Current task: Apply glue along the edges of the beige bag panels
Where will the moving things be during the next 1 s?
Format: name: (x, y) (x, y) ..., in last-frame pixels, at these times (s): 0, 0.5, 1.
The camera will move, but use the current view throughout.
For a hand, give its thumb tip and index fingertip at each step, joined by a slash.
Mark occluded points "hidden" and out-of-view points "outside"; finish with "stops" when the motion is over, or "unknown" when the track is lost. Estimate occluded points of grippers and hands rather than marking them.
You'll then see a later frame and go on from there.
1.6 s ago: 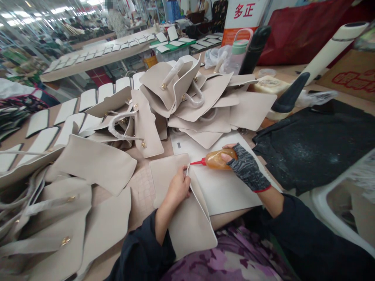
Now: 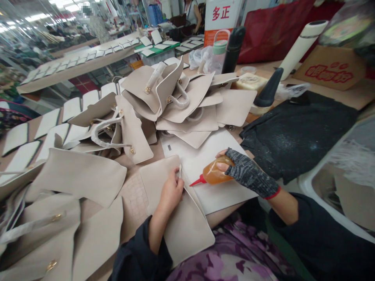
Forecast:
amber glue squeeze bottle with red nozzle: (216, 172) (226, 181) (235, 195)
right hand: (220, 163)/(219, 157) (228, 172)/(226, 165) (236, 185)/(233, 177)

